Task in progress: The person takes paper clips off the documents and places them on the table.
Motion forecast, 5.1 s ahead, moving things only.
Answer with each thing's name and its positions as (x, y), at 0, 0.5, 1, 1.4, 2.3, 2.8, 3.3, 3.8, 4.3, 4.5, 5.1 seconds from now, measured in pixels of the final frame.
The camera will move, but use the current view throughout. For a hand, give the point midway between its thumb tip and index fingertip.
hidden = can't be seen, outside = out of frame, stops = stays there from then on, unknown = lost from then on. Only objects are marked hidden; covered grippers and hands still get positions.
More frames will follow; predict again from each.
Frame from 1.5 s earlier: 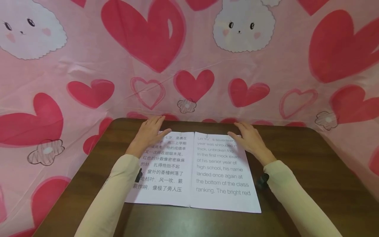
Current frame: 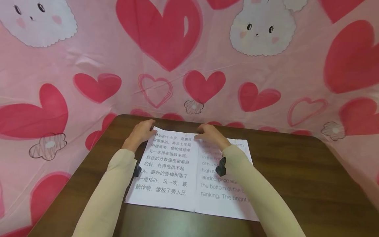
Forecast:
yellow paper clip: (192, 136) (192, 136) (192, 136) (192, 136) (188, 128) (187, 129) (187, 129) (188, 128) (194, 124) (201, 125) (226, 134)
right hand: (196, 134) (194, 138) (191, 131) (191, 129) (185, 130) (184, 130) (184, 130) (185, 129) (192, 124) (198, 124) (225, 134)

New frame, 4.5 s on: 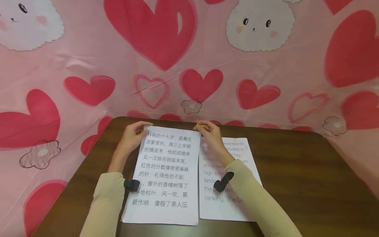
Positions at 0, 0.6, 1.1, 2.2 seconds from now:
yellow paper clip: (199, 125) (225, 134) (252, 142) (256, 149)
right hand: (196, 124) (224, 134) (251, 142) (256, 137)

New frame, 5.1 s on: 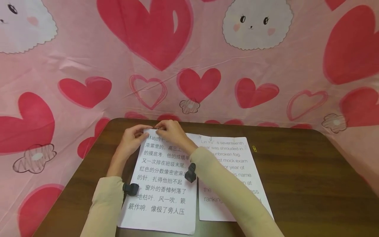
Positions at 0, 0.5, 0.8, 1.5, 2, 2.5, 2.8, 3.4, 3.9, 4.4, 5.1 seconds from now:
white paper clip: (157, 128) (164, 121) (180, 120) (229, 128) (253, 132) (260, 145) (258, 147) stops
left hand: (148, 131) (147, 130) (146, 130) (148, 130) (146, 130) (146, 130) (146, 130) (146, 130) (147, 131) (144, 131) (172, 127)
right hand: (154, 129) (161, 120) (178, 119) (228, 128) (253, 132) (261, 145) (260, 148) (262, 146) (265, 145) (264, 145) (262, 142)

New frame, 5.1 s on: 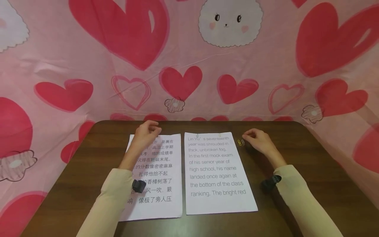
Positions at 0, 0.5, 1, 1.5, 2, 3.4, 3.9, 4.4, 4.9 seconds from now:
left hand: (157, 126) (176, 130) (183, 131) (186, 134) (186, 132) (191, 131) stops
right hand: (245, 135) (240, 134) (232, 135) (231, 136) (230, 135) (224, 132) stops

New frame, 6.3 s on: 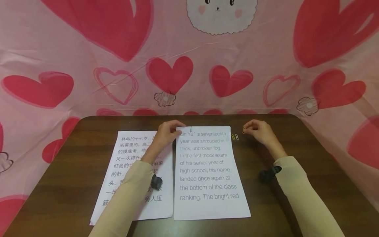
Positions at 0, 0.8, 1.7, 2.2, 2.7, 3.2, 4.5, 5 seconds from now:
right hand: (245, 129) (246, 134) (246, 127) (236, 120) (218, 120) (199, 124) (188, 129) (189, 126)

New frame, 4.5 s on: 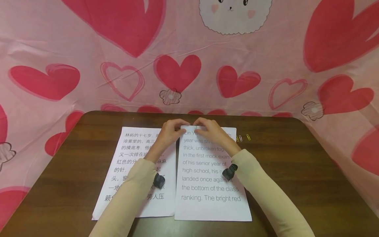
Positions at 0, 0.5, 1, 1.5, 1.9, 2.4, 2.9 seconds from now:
dark green paper clip: (195, 128) (196, 126) (204, 119) (232, 121) (250, 131) (253, 135) (254, 136)
right hand: (194, 129) (195, 125) (204, 118) (232, 121) (251, 131) (254, 134) (255, 135)

